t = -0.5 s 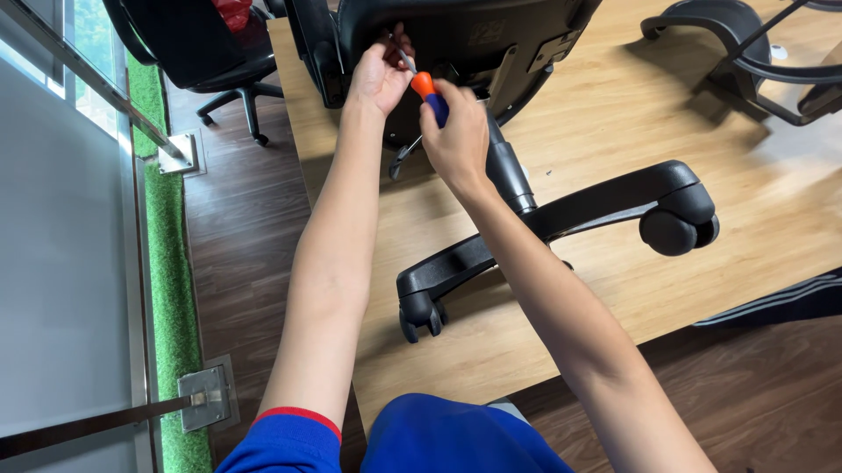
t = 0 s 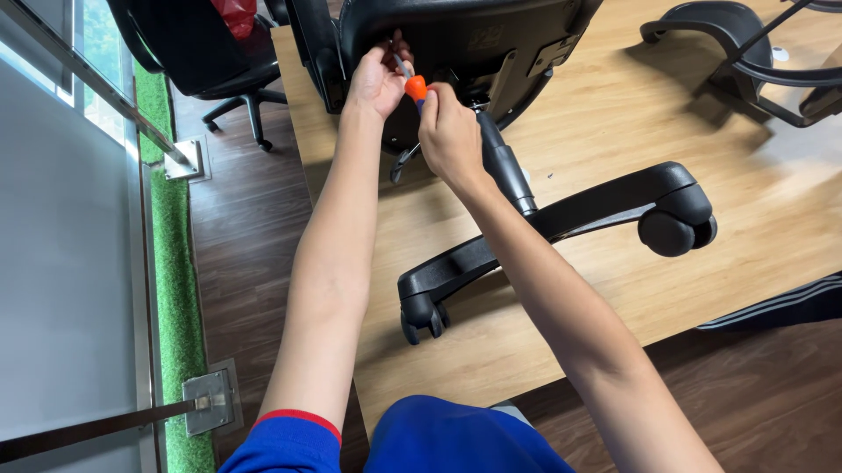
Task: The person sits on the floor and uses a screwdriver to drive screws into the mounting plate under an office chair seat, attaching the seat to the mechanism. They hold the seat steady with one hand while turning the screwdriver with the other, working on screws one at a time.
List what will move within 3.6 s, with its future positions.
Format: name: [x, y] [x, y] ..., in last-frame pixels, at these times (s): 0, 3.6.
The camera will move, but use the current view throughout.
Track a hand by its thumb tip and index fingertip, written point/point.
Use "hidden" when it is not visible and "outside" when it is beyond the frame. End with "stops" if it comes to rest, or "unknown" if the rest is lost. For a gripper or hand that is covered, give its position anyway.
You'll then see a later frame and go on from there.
orange and blue screwdriver: [417, 88] [536, 186]
left hand: [386, 37]/[399, 32] [487, 180]/[476, 181]
right hand: [427, 93]/[429, 92] [544, 196]/[541, 189]

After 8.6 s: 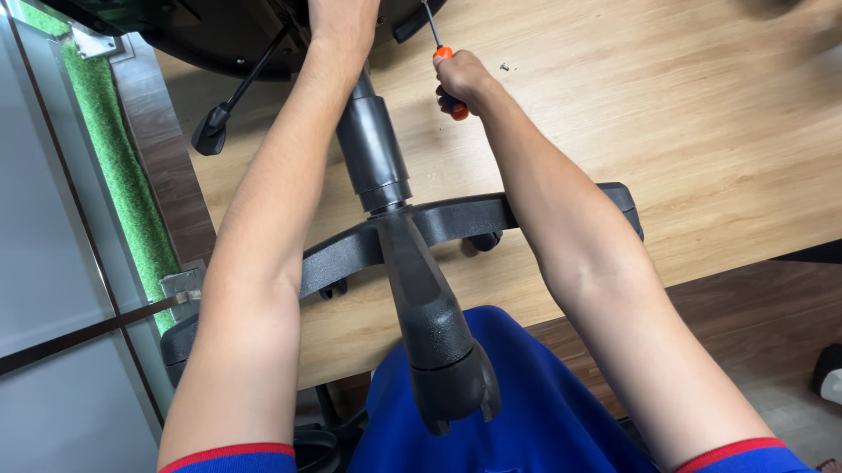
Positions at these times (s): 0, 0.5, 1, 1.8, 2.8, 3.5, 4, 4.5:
orange and blue screwdriver: [445, 58] [445, 61] [443, 69] [438, 76] [450, 85] [440, 83] stops
right hand: [436, 55]/[438, 80] [437, 60]/[439, 72] [429, 73]/[429, 86] [436, 72]/[448, 83] [440, 88]/[439, 99] [436, 75]/[434, 105] stops

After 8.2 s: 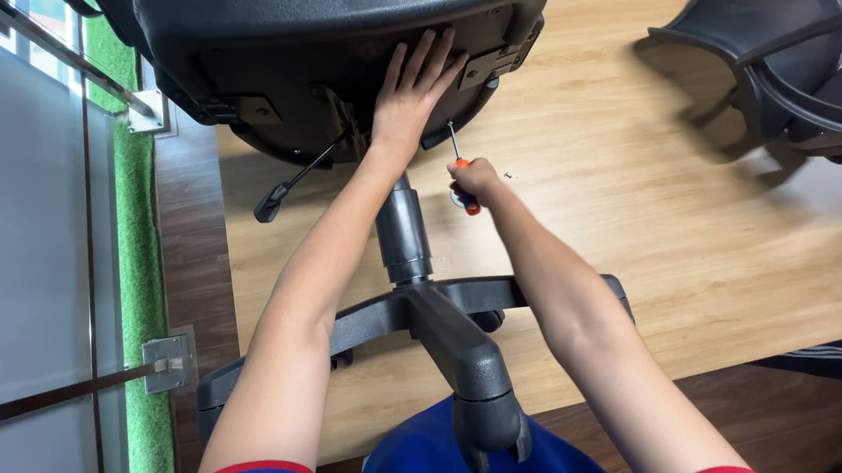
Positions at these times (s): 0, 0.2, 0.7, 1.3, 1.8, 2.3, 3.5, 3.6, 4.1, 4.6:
black office chair: [396, 184] [396, 180] [399, 176] [396, 180] [401, 182] [405, 180] [406, 177] [410, 179] [390, 164] [380, 167]
left hand: [415, 97]/[464, 50] [417, 96]/[463, 49] [422, 101]/[467, 52] [421, 104]/[467, 55] [419, 103]/[468, 55] [418, 101]/[469, 54] [420, 102]/[467, 51] [426, 104]/[468, 55] [447, 149]/[443, 148] [437, 134]/[457, 136]
right hand: [447, 164]/[452, 178] [465, 165]/[478, 163] [456, 169]/[458, 179] [458, 175]/[458, 182] [456, 173]/[457, 182] [475, 168]/[484, 166] [463, 172]/[478, 175] [463, 173]/[480, 175] [467, 171]/[466, 177] [462, 168]/[456, 183]

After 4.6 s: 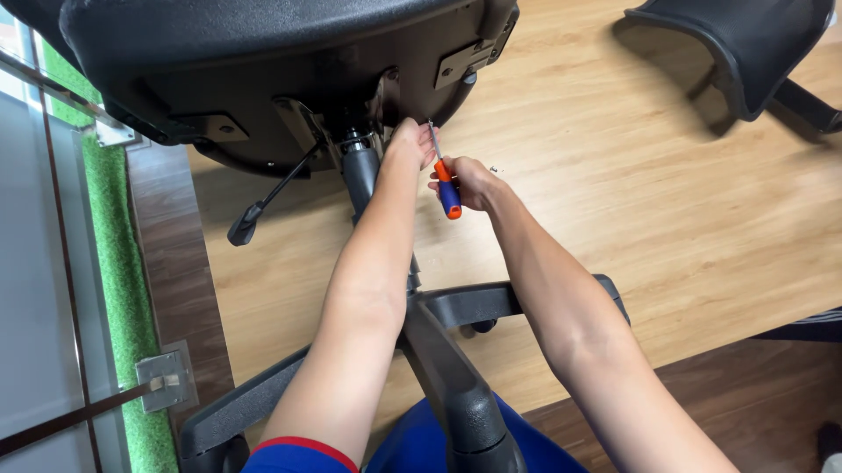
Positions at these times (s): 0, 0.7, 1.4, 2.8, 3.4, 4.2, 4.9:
orange and blue screwdriver: [442, 172] [439, 171] [444, 168] [444, 165] [443, 163] [449, 165] [500, 171]
left hand: [415, 125]/[436, 124] [413, 125]/[434, 123] [415, 114]/[436, 119] [417, 114]/[436, 118] [420, 113]/[438, 119] [422, 120]/[439, 120] [461, 147]/[474, 162]
right hand: [440, 157]/[436, 173] [438, 155]/[434, 174] [437, 158]/[432, 170] [433, 160]/[436, 163] [434, 161]/[434, 162] [433, 173]/[445, 163] [489, 168]/[489, 168]

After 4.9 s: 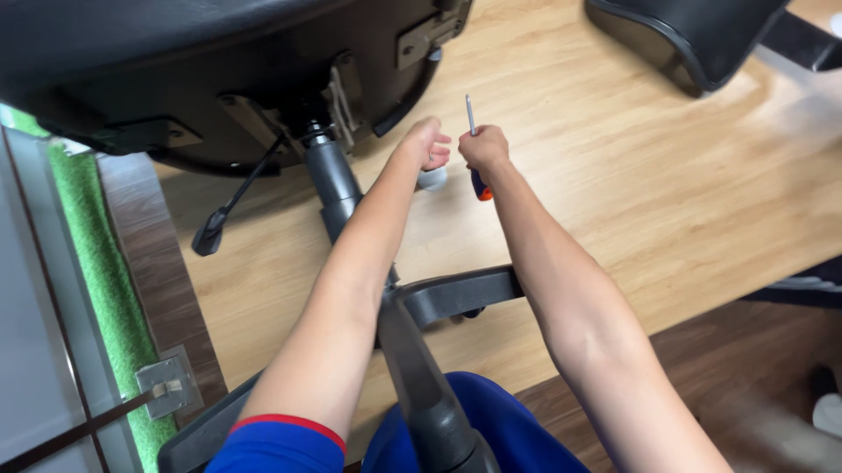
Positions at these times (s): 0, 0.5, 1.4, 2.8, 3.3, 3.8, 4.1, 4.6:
orange and blue screwdriver: [475, 145] [499, 178] [480, 186] hidden [337, 184] [350, 163] [342, 163] [330, 179]
black office chair: [325, 158] [325, 158] [325, 158] hidden [446, 192] [431, 97] [428, 99] [426, 109]
left hand: [436, 124]/[451, 139] [462, 148]/[469, 161] [458, 135]/[460, 144] unknown
right hand: [464, 142]/[464, 142] [498, 177]/[501, 184] [474, 182]/[476, 187] unknown

